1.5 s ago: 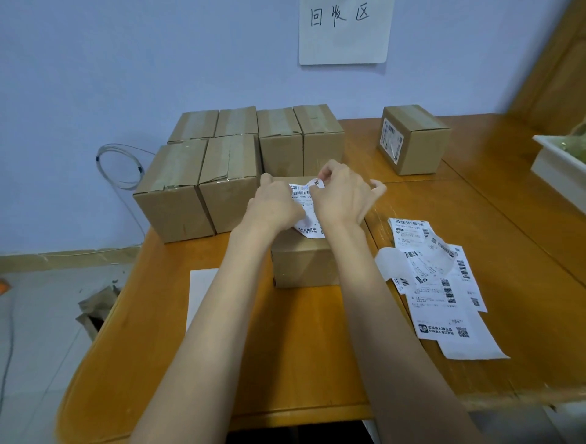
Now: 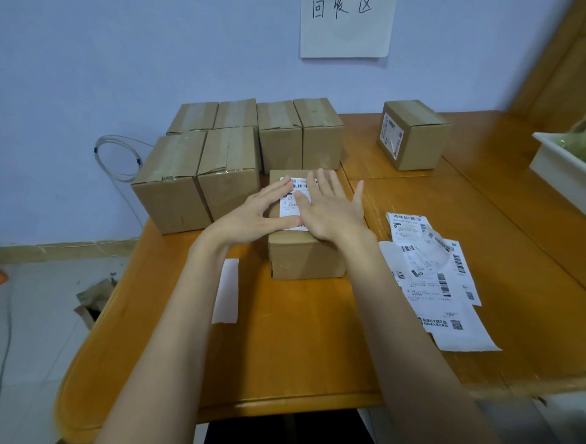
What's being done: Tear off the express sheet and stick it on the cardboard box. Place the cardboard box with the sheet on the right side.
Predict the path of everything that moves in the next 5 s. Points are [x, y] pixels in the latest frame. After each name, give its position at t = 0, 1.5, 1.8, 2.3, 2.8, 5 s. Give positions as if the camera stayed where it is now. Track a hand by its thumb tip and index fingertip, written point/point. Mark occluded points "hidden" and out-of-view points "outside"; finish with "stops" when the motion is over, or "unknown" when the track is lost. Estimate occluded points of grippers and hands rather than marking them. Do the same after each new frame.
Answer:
brown cardboard box: [307, 236] [307, 236] [307, 236] [313, 229] [354, 165] [386, 134]
white express label: [295, 203] [301, 204] [300, 193] [310, 203] [335, 153] [362, 136]
left hand: [304, 221]/[296, 182] [290, 211]/[291, 171] [295, 194]/[296, 177] [297, 201]/[287, 177] [342, 164]/[325, 142] unknown
right hand: [299, 191]/[311, 169] [319, 183]/[326, 154] [303, 192]/[316, 170] [322, 190]/[348, 196] [365, 148]/[390, 146] unknown

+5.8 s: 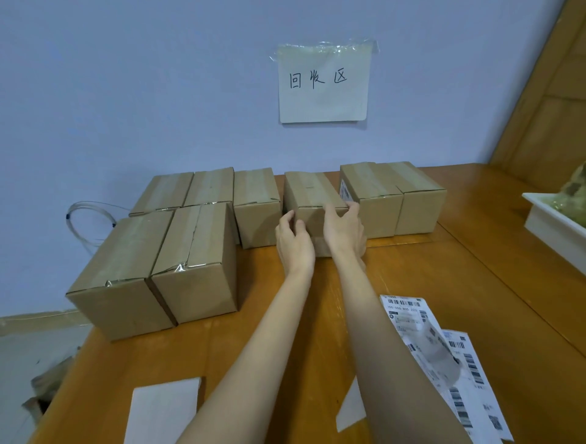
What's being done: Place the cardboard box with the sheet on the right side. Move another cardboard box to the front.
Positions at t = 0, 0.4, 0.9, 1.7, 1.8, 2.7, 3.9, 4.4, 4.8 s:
brown cardboard box: [314, 209] [325, 243] [302, 309] [291, 320] [293, 325] [288, 328] stops
white express label with brown-streaked back: [432, 352] [432, 352] [432, 352] [432, 352] [432, 352] [419, 326] [400, 303] [406, 312] [408, 311]
curled white backing paper: [352, 406] [352, 406] [352, 406] [352, 406] [352, 406] [348, 298] [344, 326] [341, 325] [339, 324]
left hand: [297, 220]/[293, 209] [306, 239]/[299, 249] [277, 292]/[269, 298] [316, 328]/[323, 321] [327, 321]/[325, 319] [389, 361]/[371, 307] [409, 354]/[392, 300] [407, 295]/[404, 297] [396, 285]/[403, 305]
right hand: [330, 199]/[345, 201] [340, 239]/[359, 225] [331, 292]/[345, 277] [362, 324]/[348, 337] [376, 314]/[359, 317] [459, 325]/[453, 307] [387, 303]/[408, 294] [408, 307]/[407, 298] [403, 297]/[409, 302]

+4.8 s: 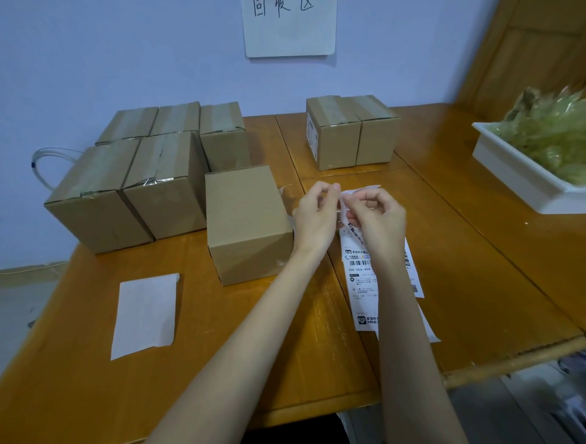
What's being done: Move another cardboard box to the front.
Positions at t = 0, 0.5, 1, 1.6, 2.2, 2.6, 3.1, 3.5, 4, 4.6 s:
white express label with brown-streaked back: [352, 211] [352, 201] [355, 202] [356, 198] [358, 205] [358, 208] [358, 207] [362, 200] [361, 205] [354, 202]
curled white backing paper: [296, 225] [297, 224] [298, 223] [304, 226] [303, 225] [302, 225] [304, 222] [304, 221] [303, 214] [299, 212]
left hand: [338, 184]/[345, 202] [338, 192]/[348, 202] [343, 193]/[352, 203] [350, 195]/[354, 204] [343, 198]/[350, 207] [338, 205]/[349, 215] [339, 203]/[346, 210] [348, 203]/[348, 209] [338, 210]/[337, 215] [337, 205]/[336, 195]
right hand: [345, 195]/[350, 200] [349, 197]/[349, 198] [354, 198]/[353, 199] [362, 196]/[358, 198] [360, 200]/[352, 204] [362, 206]/[357, 207] [366, 206]/[359, 207] [370, 201]/[363, 206] [369, 209]/[362, 213] [350, 204]/[350, 206]

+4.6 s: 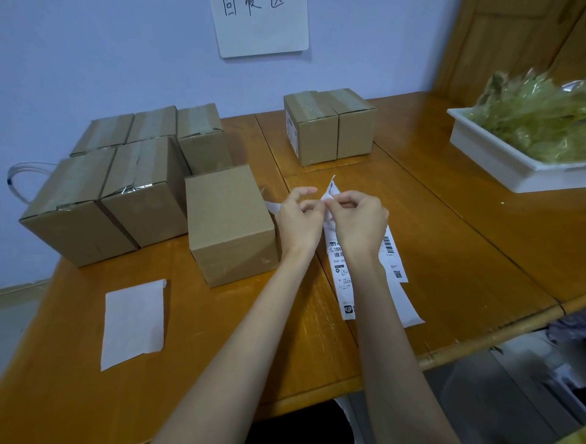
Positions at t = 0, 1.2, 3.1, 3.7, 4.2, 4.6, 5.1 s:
white express label with brown-streaked back: [331, 194] [333, 201] [340, 199] [339, 196] [338, 202] [341, 206] [344, 205]
left hand: [318, 199]/[316, 189] [324, 197]/[331, 188] [314, 195]/[319, 205] [315, 195]/[321, 204] [317, 204]/[323, 211] stops
right hand: [330, 197]/[330, 198] [343, 205]/[331, 194] [353, 188]/[343, 198] unknown

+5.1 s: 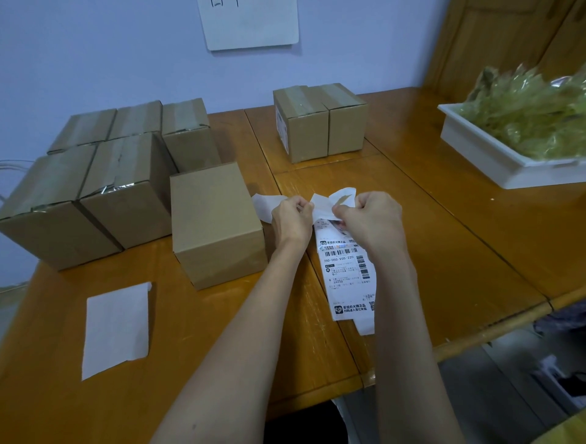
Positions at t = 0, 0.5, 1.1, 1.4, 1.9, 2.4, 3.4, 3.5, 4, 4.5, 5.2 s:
white express label with brown-streaked back: [334, 203] [336, 204] [338, 202] [341, 200] [343, 200] [343, 201] [349, 202] [350, 202] [353, 201] [355, 200] [360, 198]
right hand: [335, 205]/[350, 214] [338, 207]/[360, 216] [342, 204]/[360, 216] [346, 204]/[365, 214] [349, 206]/[375, 216] [350, 203]/[372, 216] [353, 204]/[378, 216] [355, 204]/[381, 215] [359, 203]/[383, 218] [364, 198]/[386, 213] [367, 197]/[392, 216]

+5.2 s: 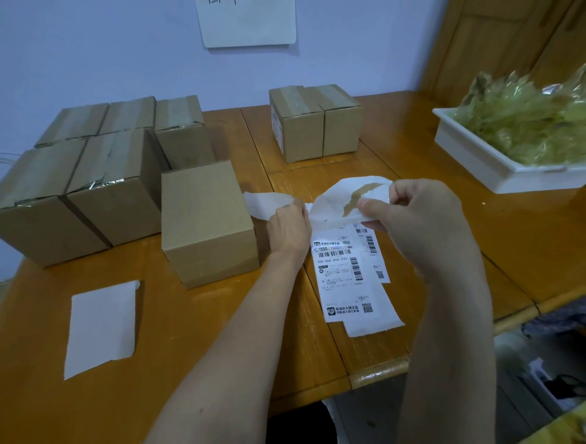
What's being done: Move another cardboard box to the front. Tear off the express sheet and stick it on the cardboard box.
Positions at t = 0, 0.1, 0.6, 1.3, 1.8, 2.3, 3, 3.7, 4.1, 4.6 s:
white express label with brown-streaked back: [352, 200] [352, 200] [352, 200] [356, 200] [402, 149] [327, 166] [258, 130] [184, 168] [185, 181] [190, 188]
curled white backing paper: [266, 204] [267, 205] [266, 203] [267, 203] [267, 201] [265, 202] [178, 294] stops
left hand: [301, 205]/[300, 211] [303, 206]/[301, 210] [302, 206]/[301, 208] [300, 210]/[302, 210] [294, 208]/[298, 211] [304, 213]/[300, 222] [225, 154]/[229, 160] [171, 180]/[150, 182] [142, 160]/[177, 190] [157, 179]/[174, 202]
right hand: [359, 198]/[384, 218] [360, 199]/[385, 218] [363, 198]/[391, 220] [367, 196]/[400, 216] [404, 152]/[426, 173] [339, 165]/[341, 170] [268, 138]/[276, 158] [195, 199]/[207, 180] [197, 204]/[205, 185] [198, 210]/[209, 189]

